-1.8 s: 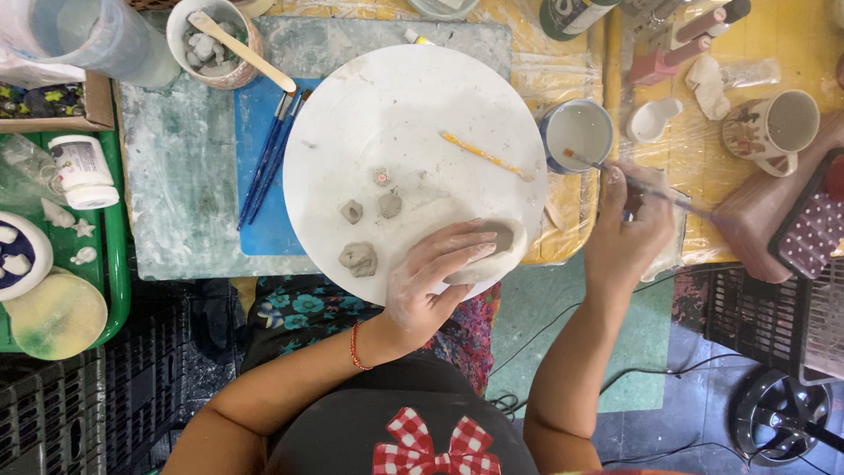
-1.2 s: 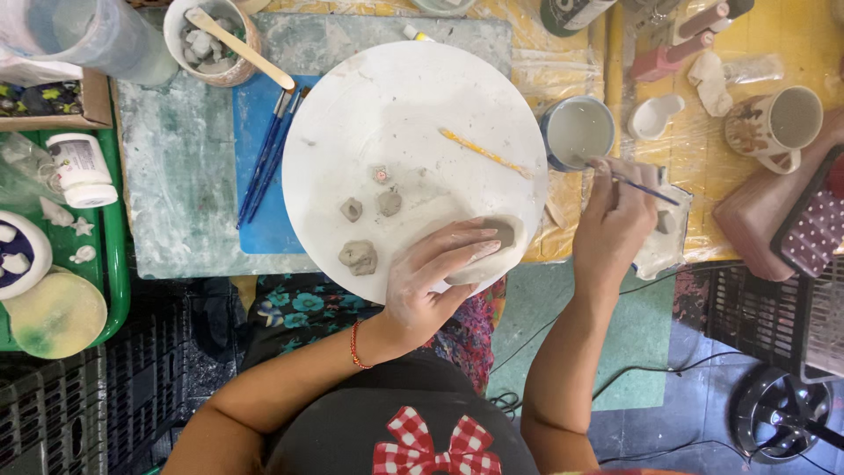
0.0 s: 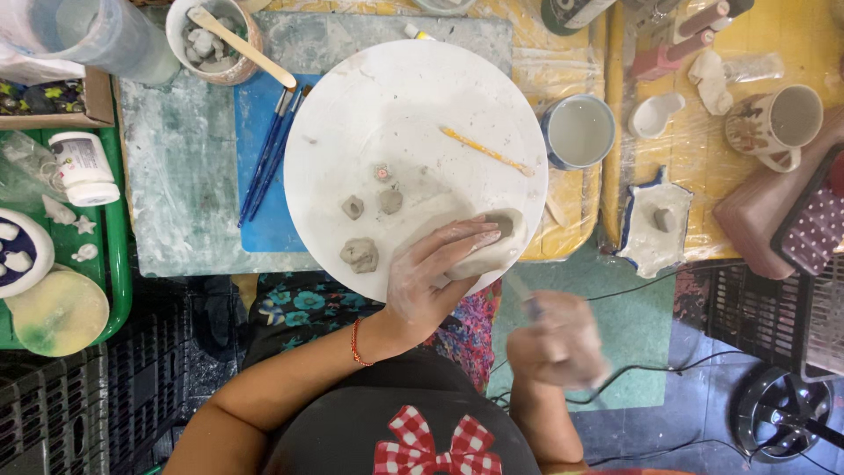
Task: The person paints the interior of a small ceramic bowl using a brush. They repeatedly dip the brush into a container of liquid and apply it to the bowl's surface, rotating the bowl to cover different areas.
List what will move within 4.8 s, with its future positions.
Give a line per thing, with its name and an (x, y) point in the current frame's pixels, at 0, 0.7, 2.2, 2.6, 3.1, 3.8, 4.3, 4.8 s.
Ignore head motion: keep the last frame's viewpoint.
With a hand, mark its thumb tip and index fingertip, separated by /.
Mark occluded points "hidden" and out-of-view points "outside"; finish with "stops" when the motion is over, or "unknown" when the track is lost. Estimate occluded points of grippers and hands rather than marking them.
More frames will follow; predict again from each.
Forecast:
long blue-handled paintbrush: (551, 336) (558, 363) (572, 365) (572, 369) (725, 296) (667, 220) (550, 354) (561, 344)
left hand: (478, 272)/(488, 236) (482, 276)/(495, 240) (482, 278)/(494, 243) (486, 281)/(495, 246) (473, 277)/(485, 233) (469, 275)/(469, 245) (481, 280)/(486, 242) (474, 278)/(478, 246)
right hand: (554, 332)/(554, 324) (525, 338)/(532, 320) (553, 350)/(551, 322) (555, 347)/(544, 322) (703, 250)/(690, 235) (662, 204)/(654, 201) (537, 345)/(537, 324) (560, 355)/(554, 316)

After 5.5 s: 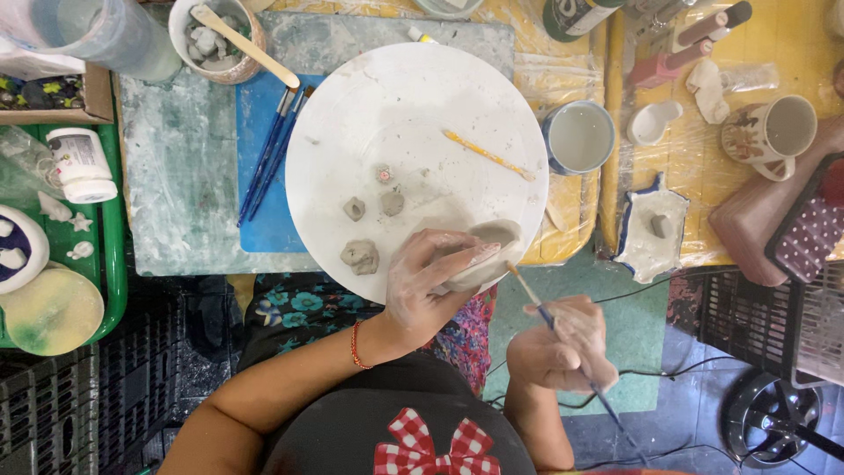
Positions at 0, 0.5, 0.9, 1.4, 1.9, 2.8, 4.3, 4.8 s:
long blue-handled paintbrush: (575, 359) (524, 370) (543, 350) (563, 342) (613, 357) (521, 384) (697, 285) (669, 218)
right hand: (571, 358)/(573, 334) (506, 359)/(514, 336) (530, 352)/(525, 323) (548, 331)/(547, 313) (558, 332)/(558, 304) (500, 348)/(504, 354) (670, 250)/(659, 243) (641, 193)/(624, 189)

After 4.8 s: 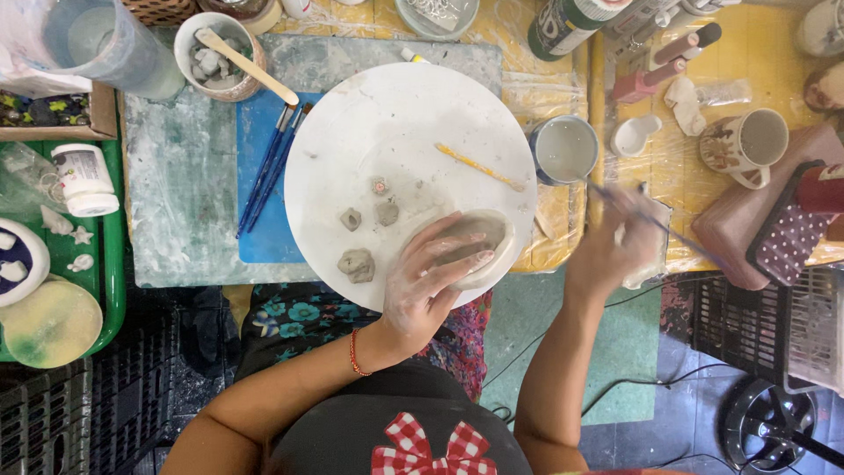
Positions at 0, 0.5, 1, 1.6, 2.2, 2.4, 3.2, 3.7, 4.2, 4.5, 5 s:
small gray clay bowl: (475, 251) (479, 254) (476, 249) (474, 250) (459, 269) (412, 278) (466, 269) (480, 269) stops
long blue-handled paintbrush: (650, 220) (586, 315) (558, 350) (552, 376) (582, 349) (544, 362) (620, 357) (598, 376) (556, 395) (594, 395) (521, 406)
left hand: (465, 276)/(484, 255) (467, 278)/(485, 253) (462, 275)/(482, 246) (464, 276)/(483, 246) (443, 293)/(467, 265) (403, 303)/(416, 274) (453, 295)/(473, 267) (467, 293)/(485, 268) (468, 291)/(487, 262) (464, 288)/(486, 260) (465, 294)/(481, 260)
right hand: (623, 197)/(608, 194) (587, 317)/(588, 298) (545, 352)/(552, 325) (550, 356)/(538, 333) (542, 336)/(538, 308) (498, 331)/(484, 326) (576, 313)/(553, 308) (567, 345)/(557, 327) (533, 373)/(529, 346) (557, 358)/(568, 337) (481, 365)/(498, 353)

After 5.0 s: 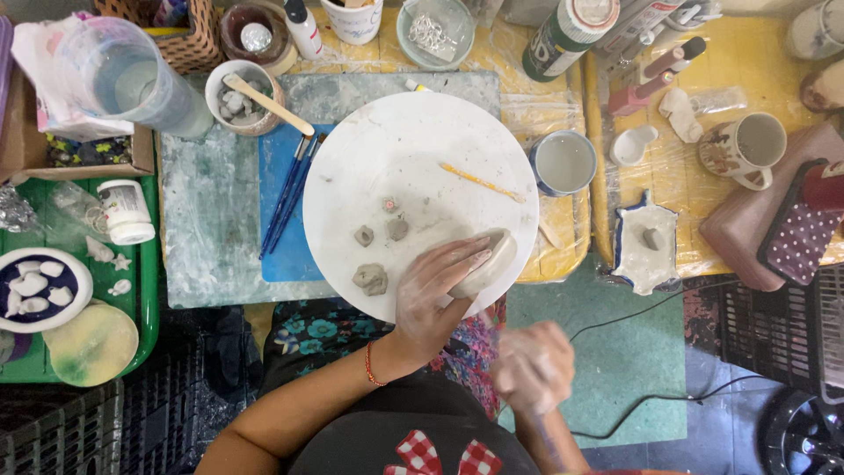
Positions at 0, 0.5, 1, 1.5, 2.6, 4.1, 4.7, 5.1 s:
long blue-handled paintbrush: (527, 396) (530, 382) (606, 357) (597, 382) (634, 178) (548, 384) (525, 382) (501, 387)
left hand: (468, 291)/(480, 255) (482, 292)/(481, 250) (479, 292)/(484, 251) (483, 294)/(486, 254) (481, 294)/(483, 264) (479, 296)/(486, 266) (477, 297)/(486, 265) (483, 301)/(485, 265)
right hand: (487, 358)/(504, 346) (504, 363)/(515, 350) (581, 340)/(576, 316) (551, 356)/(555, 331) (605, 168)/(606, 167) (515, 361)/(529, 341) (500, 362)/(509, 349) (473, 370)/(490, 362)

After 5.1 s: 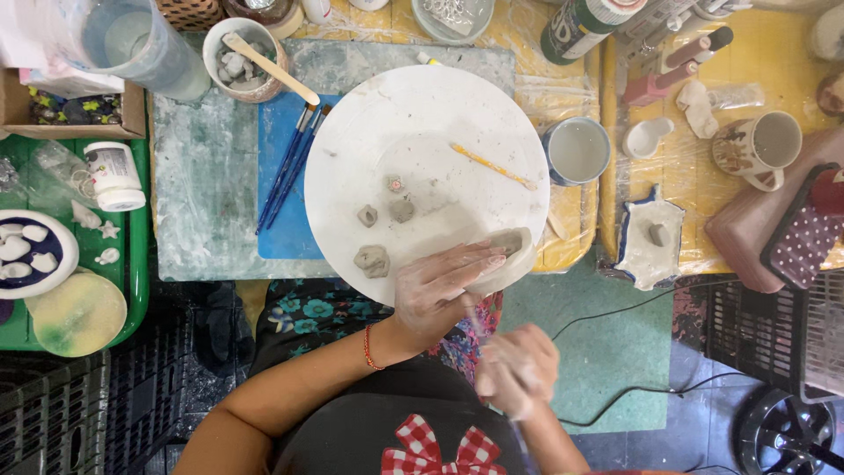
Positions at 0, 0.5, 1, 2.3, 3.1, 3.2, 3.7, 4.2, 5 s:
long blue-handled paintbrush: (501, 383) (528, 358) (611, 367) (641, 338) (589, 362) (636, 364) (660, 346) (600, 343) (595, 321)
right hand: (474, 365)/(491, 356) (518, 354)/(525, 335) (595, 356)/(611, 334) (631, 324)/(631, 309) (555, 340)/(561, 313) (608, 330)/(613, 310) (632, 321)/(629, 300) (590, 338)/(577, 325) (592, 316)/(578, 308)

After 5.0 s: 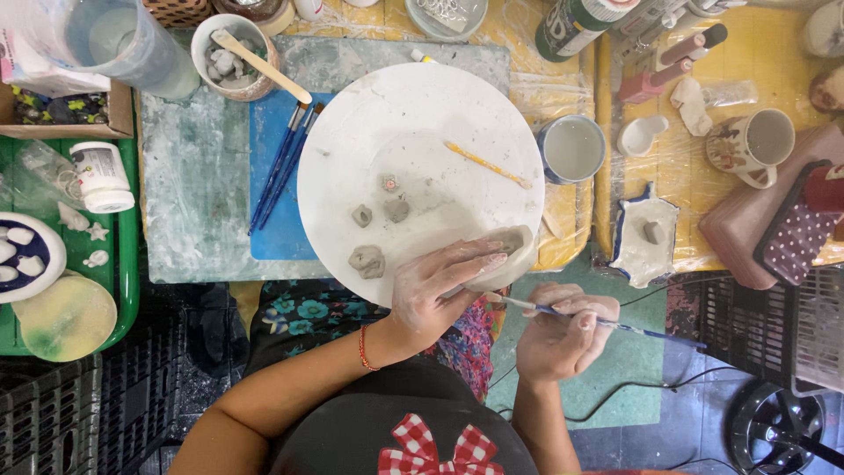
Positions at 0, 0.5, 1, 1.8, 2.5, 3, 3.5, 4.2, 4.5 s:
long blue-handled paintbrush: (593, 321) (592, 319) (528, 356) (540, 375) (539, 348) (532, 343) (541, 361) (604, 324) (597, 328)
right hand: (591, 316)/(577, 308) (591, 316)/(578, 306) (532, 383)/(535, 352) (535, 384)/(537, 353) (538, 352)/(535, 325) (529, 346)/(534, 327) (535, 363)/(531, 338) (586, 317)/(566, 306) (585, 322)/(563, 314)

